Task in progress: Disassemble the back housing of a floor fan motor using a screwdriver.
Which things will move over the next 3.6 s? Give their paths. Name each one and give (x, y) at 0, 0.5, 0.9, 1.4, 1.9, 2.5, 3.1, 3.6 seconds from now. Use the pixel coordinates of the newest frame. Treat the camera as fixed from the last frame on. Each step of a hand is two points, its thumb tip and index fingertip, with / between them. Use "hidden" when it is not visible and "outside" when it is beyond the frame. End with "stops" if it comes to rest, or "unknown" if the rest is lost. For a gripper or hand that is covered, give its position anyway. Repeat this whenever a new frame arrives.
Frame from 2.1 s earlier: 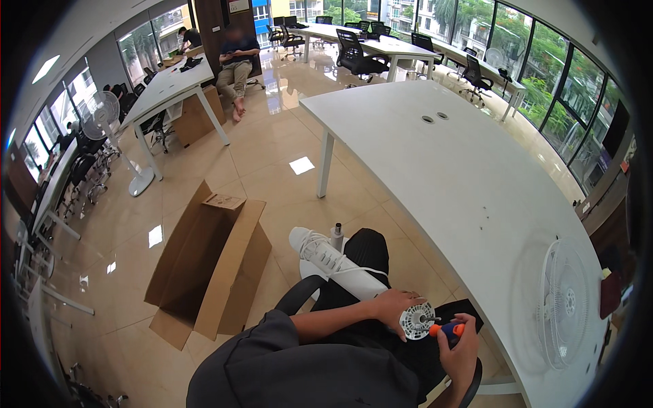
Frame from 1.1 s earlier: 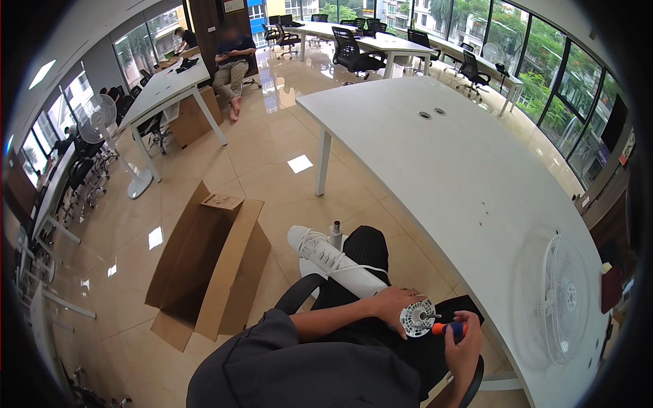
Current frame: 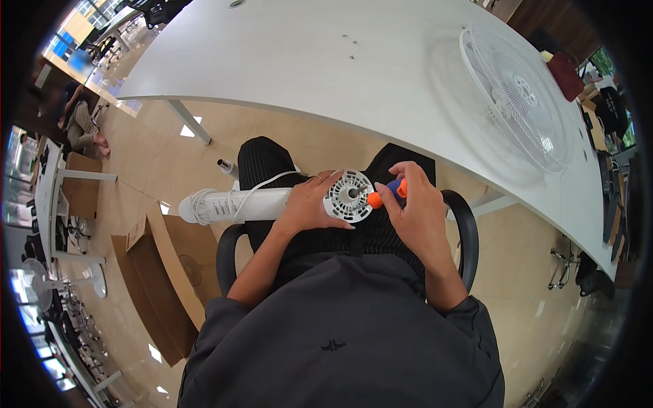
left hand: (349, 229)/(340, 171) (348, 229)/(339, 170) (347, 228)/(339, 170) (347, 229)/(340, 171) (348, 229)/(339, 170) (347, 229)/(339, 170) (347, 227)/(344, 174) (339, 214)/(343, 201)
right hand: (383, 191)/(397, 171) (377, 203)/(388, 181) (374, 207)/(384, 182) (380, 198)/(387, 174) (377, 204)/(381, 180) (372, 205)/(382, 177) (386, 193)/(397, 167) (393, 182)/(407, 163)

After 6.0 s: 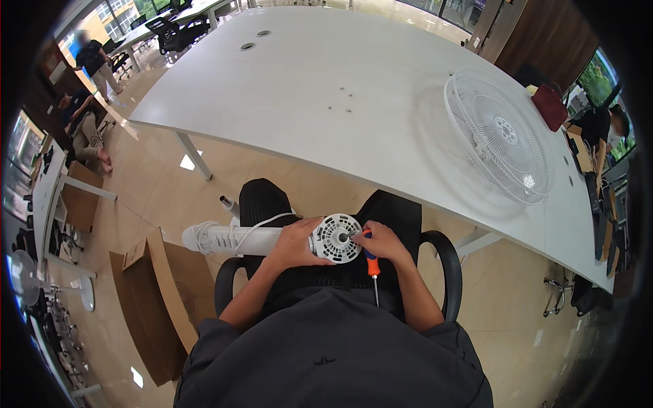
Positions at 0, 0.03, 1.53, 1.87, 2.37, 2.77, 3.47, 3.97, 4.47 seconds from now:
orange and blue screwdriver: (372, 262) (372, 262) (369, 255) (367, 257) (376, 257) (378, 256) (380, 256) (390, 253) (434, 206)
round white vented motor cover: (338, 239) (338, 239) (336, 233) (333, 235) (342, 236) (344, 234) (347, 234) (355, 229) (414, 158)
left hand: (331, 265)/(323, 220) (330, 266)/(323, 220) (328, 259)/(317, 206) (324, 265)/(315, 212) (333, 262)/(324, 207) (336, 262)/(324, 204) (339, 265)/(327, 200) (329, 267)/(324, 215) (321, 264)/(322, 213)
right hand: (354, 239)/(363, 236) (354, 238)/(364, 236) (352, 227)/(358, 236) (351, 230)/(352, 234) (359, 231)/(363, 238) (361, 229)/(364, 236) (365, 227)/(368, 236) (375, 221)/(379, 229) (439, 168)/(435, 177)

